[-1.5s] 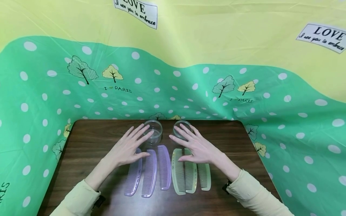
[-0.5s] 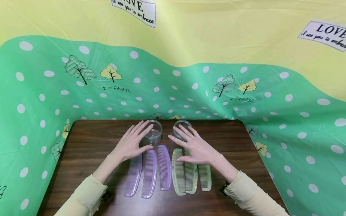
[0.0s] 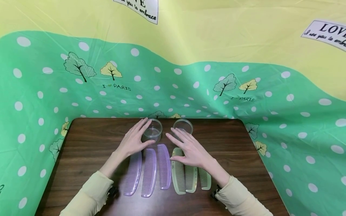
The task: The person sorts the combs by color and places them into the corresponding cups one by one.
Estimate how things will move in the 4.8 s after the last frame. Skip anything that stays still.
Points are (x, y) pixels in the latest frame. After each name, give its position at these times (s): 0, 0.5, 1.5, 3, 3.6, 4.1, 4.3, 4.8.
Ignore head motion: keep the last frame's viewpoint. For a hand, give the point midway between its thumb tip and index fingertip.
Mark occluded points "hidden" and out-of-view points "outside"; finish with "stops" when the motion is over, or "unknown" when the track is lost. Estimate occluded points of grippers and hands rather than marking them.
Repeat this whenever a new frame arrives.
left hand: (157, 131) (157, 128) (157, 126) (150, 129) stops
right hand: (173, 148) (169, 149) (167, 151) (167, 157) (166, 158) (169, 158) (170, 157) (171, 151)

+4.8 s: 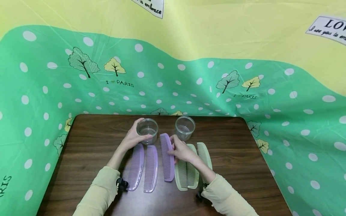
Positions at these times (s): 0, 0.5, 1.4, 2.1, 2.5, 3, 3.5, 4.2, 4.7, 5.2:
purple comb: (168, 157) (168, 146) (167, 133) (167, 125) (164, 120) (161, 114) (159, 114) (155, 117) (154, 121) (152, 124)
right hand: (173, 147) (176, 137) (176, 126) (177, 120) (174, 116) (172, 110) (169, 110) (165, 114) (163, 116) (162, 119)

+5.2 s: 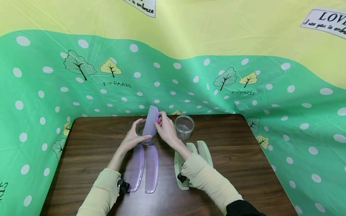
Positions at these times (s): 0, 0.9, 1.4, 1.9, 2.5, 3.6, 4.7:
right hand: (161, 119) (161, 120) (163, 119) (165, 122) (164, 129) (161, 147) (155, 160)

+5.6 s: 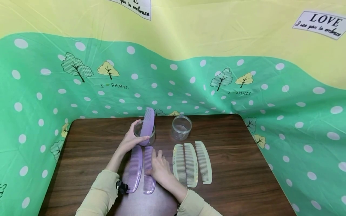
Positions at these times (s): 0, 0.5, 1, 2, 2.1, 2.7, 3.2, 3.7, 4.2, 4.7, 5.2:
purple comb: (150, 170) (149, 170) (149, 170) (150, 171) (150, 171) (152, 169) (153, 163) (154, 156) (155, 151) (155, 143) (156, 135)
right hand: (154, 162) (153, 162) (154, 162) (156, 158) (156, 158) (158, 156) (162, 150) (164, 145) (165, 140) (166, 133) (166, 126)

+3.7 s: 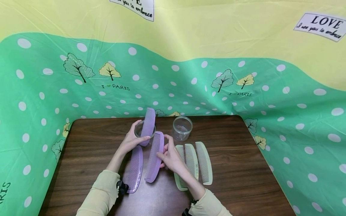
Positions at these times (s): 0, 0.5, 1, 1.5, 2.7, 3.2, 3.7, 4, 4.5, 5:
purple comb: (155, 157) (156, 151) (156, 144) (157, 136) (156, 117) (154, 113) (152, 115) (151, 117) (150, 122) (149, 125)
right hand: (165, 145) (166, 141) (167, 134) (167, 127) (167, 109) (165, 105) (163, 107) (161, 109) (160, 113) (159, 116)

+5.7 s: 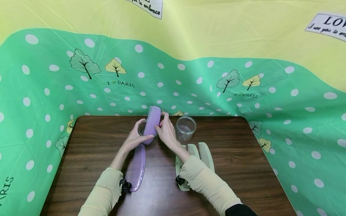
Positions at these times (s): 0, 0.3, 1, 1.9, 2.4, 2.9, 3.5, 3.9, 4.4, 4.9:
right hand: (163, 119) (163, 119) (165, 128) (161, 140) (154, 148) (149, 154) (144, 161) (142, 161) stops

